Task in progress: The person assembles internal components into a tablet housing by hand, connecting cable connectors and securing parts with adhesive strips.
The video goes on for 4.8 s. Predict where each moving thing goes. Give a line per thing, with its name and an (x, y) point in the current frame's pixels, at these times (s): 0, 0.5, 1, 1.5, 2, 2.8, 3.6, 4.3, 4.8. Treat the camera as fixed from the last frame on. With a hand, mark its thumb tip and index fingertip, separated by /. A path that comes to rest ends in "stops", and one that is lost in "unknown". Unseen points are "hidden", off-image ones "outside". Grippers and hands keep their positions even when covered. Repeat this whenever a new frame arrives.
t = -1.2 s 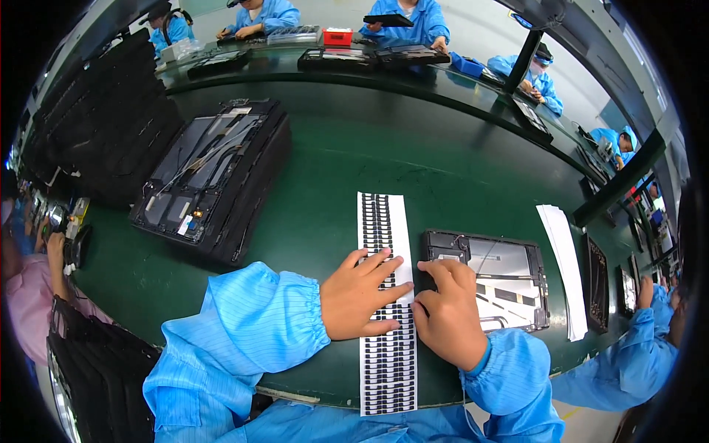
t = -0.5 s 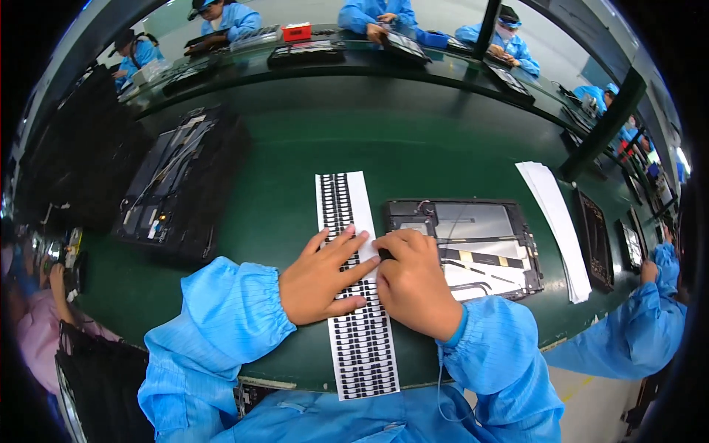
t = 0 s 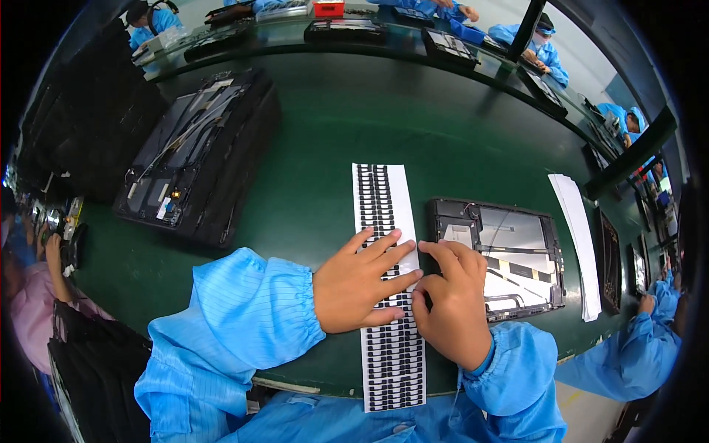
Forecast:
small black adhesive strip: (414, 291) (445, 320) (480, 354) (477, 350) (474, 352) (465, 342) (496, 333) (516, 345) (516, 326)
left hand: (396, 314)/(414, 274) (393, 314)/(413, 272) (459, 362)/(481, 338) (447, 374)/(486, 347) (446, 373)/(484, 347) (445, 354)/(464, 297) (484, 337)/(483, 311) (463, 361)/(490, 346) (453, 347)/(471, 330)
right hand: (426, 289)/(429, 286) (494, 311)/(499, 308) (478, 363)/(486, 364) (476, 358)/(485, 349) (468, 355)/(477, 347) (559, 321)/(562, 322) (525, 339)/(534, 327) (517, 351)/(524, 345) (515, 335)/(521, 328)

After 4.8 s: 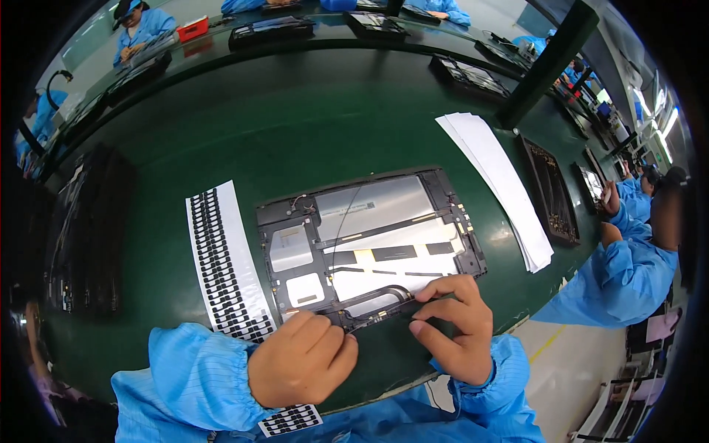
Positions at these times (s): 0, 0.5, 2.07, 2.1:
small black adhesive strip: (412, 318) (415, 314) (398, 322) (394, 320)
thin black antenna cable: (377, 318) (382, 286) (367, 302) (367, 302)
left hand: (332, 360)/(346, 339) (324, 300)/(337, 278) (345, 359)/(360, 345) (345, 358)/(360, 345)

